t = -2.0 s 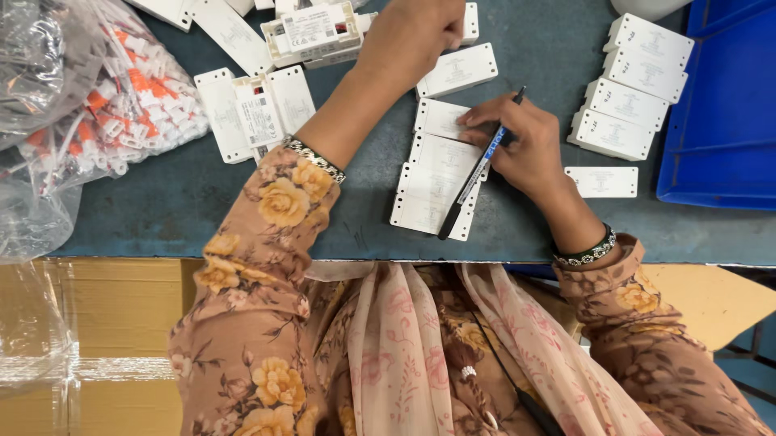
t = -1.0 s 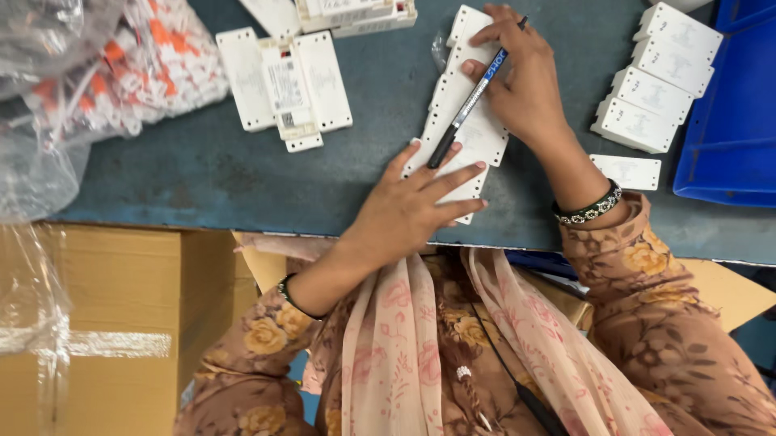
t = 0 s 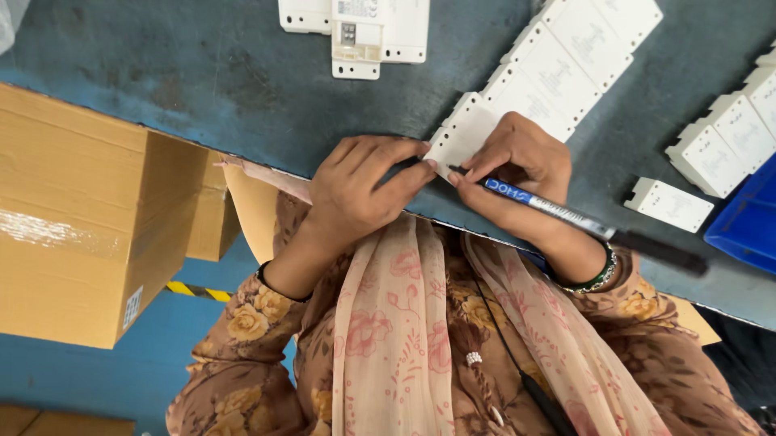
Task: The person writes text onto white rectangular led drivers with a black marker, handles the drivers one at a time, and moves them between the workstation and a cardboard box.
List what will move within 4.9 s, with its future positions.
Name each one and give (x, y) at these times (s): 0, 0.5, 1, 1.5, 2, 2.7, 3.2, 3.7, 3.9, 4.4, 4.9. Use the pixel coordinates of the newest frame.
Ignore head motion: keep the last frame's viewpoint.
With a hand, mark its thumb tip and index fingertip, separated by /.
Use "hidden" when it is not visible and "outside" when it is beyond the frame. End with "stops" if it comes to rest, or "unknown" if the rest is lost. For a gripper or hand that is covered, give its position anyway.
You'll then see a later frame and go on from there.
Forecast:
black marker with blue label: (580, 220) (557, 236) (553, 233) (552, 233) (554, 232) (558, 232) (558, 231) (554, 230) (558, 233) (555, 227) (561, 230)

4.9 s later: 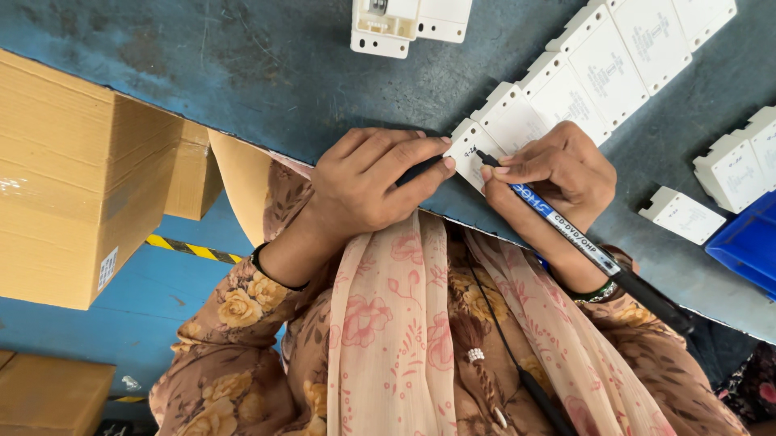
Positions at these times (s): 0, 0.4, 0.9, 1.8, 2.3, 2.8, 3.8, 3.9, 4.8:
black marker with blue label: (584, 242) (627, 221) (607, 217) (610, 219) (611, 216) (614, 218) (673, 226) (672, 193) (645, 186)
left hand: (432, 165)/(448, 159) (482, 197)/(476, 105) (485, 192)/(477, 112) (483, 189)/(479, 112) (483, 189)/(476, 114) (483, 189)/(478, 114) (501, 198)/(499, 94) (513, 198)/(514, 87) (516, 177)/(518, 77)
right hand: (491, 171)/(513, 177) (520, 149)/(542, 156) (507, 146)/(531, 154) (508, 149)/(532, 152) (510, 146)/(533, 154) (511, 146)/(534, 151) (550, 133)/(572, 141) (557, 121)/(579, 130) (538, 115)/(561, 120)

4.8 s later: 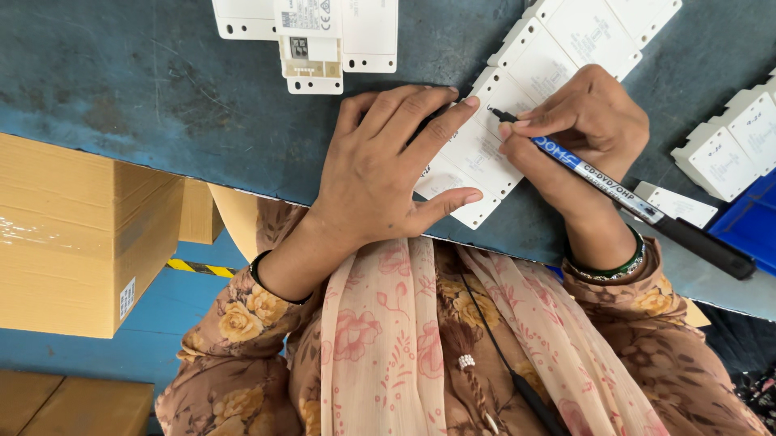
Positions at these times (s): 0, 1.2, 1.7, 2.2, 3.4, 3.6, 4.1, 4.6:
black marker with blue label: (620, 193) (622, 195) (619, 192) (627, 196) (671, 168) (660, 159) (648, 156) (651, 158)
left hand: (482, 195)/(470, 98) (483, 197)/(473, 101) (484, 196)/(473, 100) (484, 196)/(473, 100) (498, 191)/(493, 75) (518, 174)/(517, 56) (516, 170)/(507, 52) unknown
right hand: (506, 126)/(529, 130) (510, 124)/(534, 130) (512, 121)/(533, 126) (513, 120)/(536, 128) (558, 96)/(580, 101) (543, 84)/(569, 92) stops

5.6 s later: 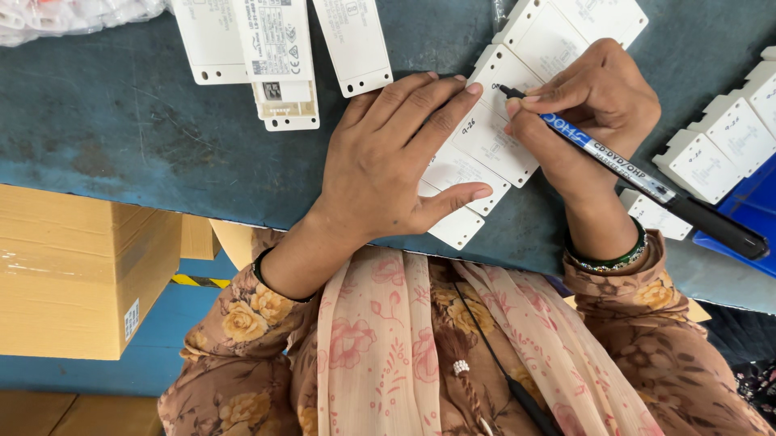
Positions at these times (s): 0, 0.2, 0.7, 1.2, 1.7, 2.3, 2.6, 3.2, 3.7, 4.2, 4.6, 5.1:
black marker with blue label: (632, 171) (634, 169) (632, 169) (634, 164) (635, 165) (694, 105) (661, 114) (657, 116) (660, 116) (669, 115) (669, 113) (663, 112)
right hand: (515, 100)/(538, 109) (518, 95)/(542, 107) (519, 93)/(542, 109) (524, 90)/(545, 103) (522, 92)/(542, 104) (557, 31)/(587, 37) (534, 49)/(563, 58) (534, 52)/(561, 59) (535, 48)/(561, 57) (543, 51)/(568, 61) (543, 46)/(567, 55) (541, 43)/(566, 52)

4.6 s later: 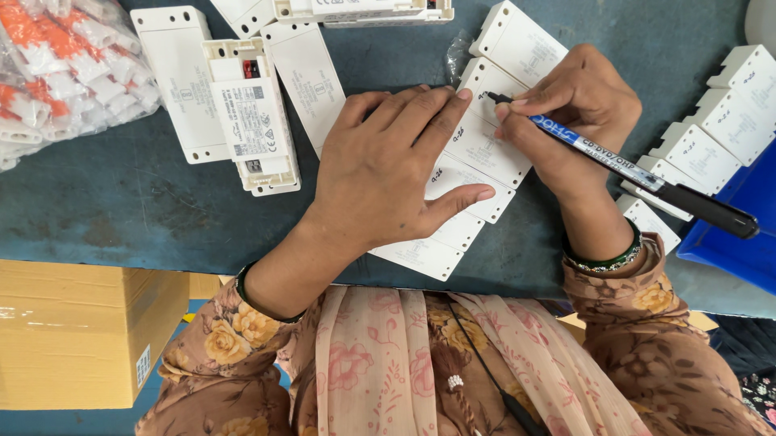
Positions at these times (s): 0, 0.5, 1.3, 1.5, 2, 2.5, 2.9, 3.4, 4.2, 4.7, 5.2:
black marker with blue label: (622, 162) (617, 162) (618, 161) (622, 162) (676, 93) (640, 109) (640, 109) (645, 109) stops
left hand: (492, 193)/(461, 91) (492, 194)/(459, 93) (490, 195)/(460, 94) (490, 195)/(459, 94) (515, 156)/(491, 28) (509, 144)/(486, 19) (510, 144)/(487, 21) stops
right hand: (503, 105)/(525, 113) (501, 102)/(523, 110) (506, 102)/(526, 109) (504, 99)/(526, 107) (545, 46)/(564, 52) (521, 47)/(542, 56) (522, 48)/(544, 54) (522, 44)/(543, 53) (526, 50)/(546, 56) (525, 41)/(546, 52) (528, 40)/(550, 53)

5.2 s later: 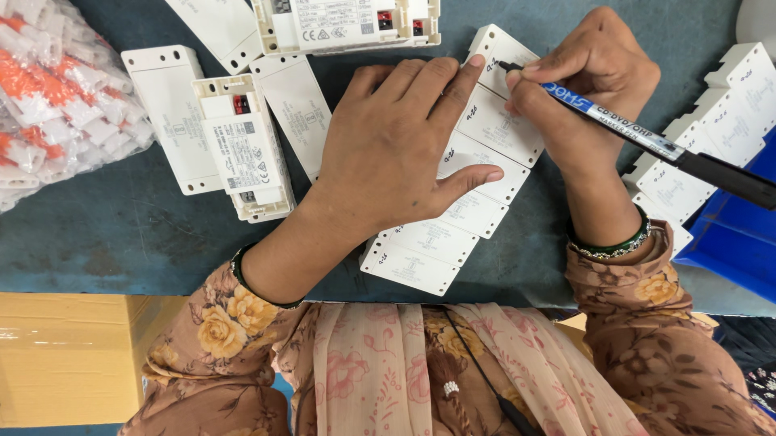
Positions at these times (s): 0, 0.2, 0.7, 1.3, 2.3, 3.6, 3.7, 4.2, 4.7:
black marker with blue label: (640, 133) (638, 130) (642, 132) (765, 138) (619, 130) (588, 239) (612, 249) (626, 231) (537, 217)
white rectangular LED driver: (409, 268) (409, 268) (409, 268) (409, 268) (509, 240) (543, 237) stops
white rectangular LED driver: (429, 239) (429, 239) (429, 239) (429, 239) (533, 220) (562, 192) stops
white rectangular LED driver: (460, 211) (460, 211) (460, 211) (460, 211) (557, 192) (581, 146) stops
white rectangular LED driver: (480, 172) (480, 172) (480, 172) (480, 172) (582, 155) (604, 101) stops
white rectangular LED driver: (500, 126) (500, 126) (500, 126) (500, 126) (608, 112) (623, 52) stops
white rectangular LED driver: (515, 74) (515, 74) (515, 74) (515, 74) (631, 64) outside stops
white LED driver with printed label: hidden hidden hidden hidden hidden outside outside (369, 261) (375, 258)
white rectangular LED driver: hidden hidden hidden hidden hidden hidden hidden (474, 129) (479, 156)
white LED driver with printed label: hidden hidden hidden hidden hidden hidden hidden (413, 6) (429, 71)
white LED driver with printed label: hidden hidden hidden hidden hidden hidden hidden (463, 12) (477, 65)
left hand: (498, 177)/(473, 58) (498, 178)/(473, 59) (497, 176)/(472, 57) (424, 291)/(436, 154) (500, 275)/(537, 186) unknown
right hand: (516, 65)/(539, 78) (515, 62)/(538, 75) (516, 63)/(536, 80) (771, 76)/(748, 14) (643, 66)/(658, 65) (547, 155)/(576, 131) (569, 161)/(601, 140) (604, 140)/(615, 130) (485, 210)/(465, 170)

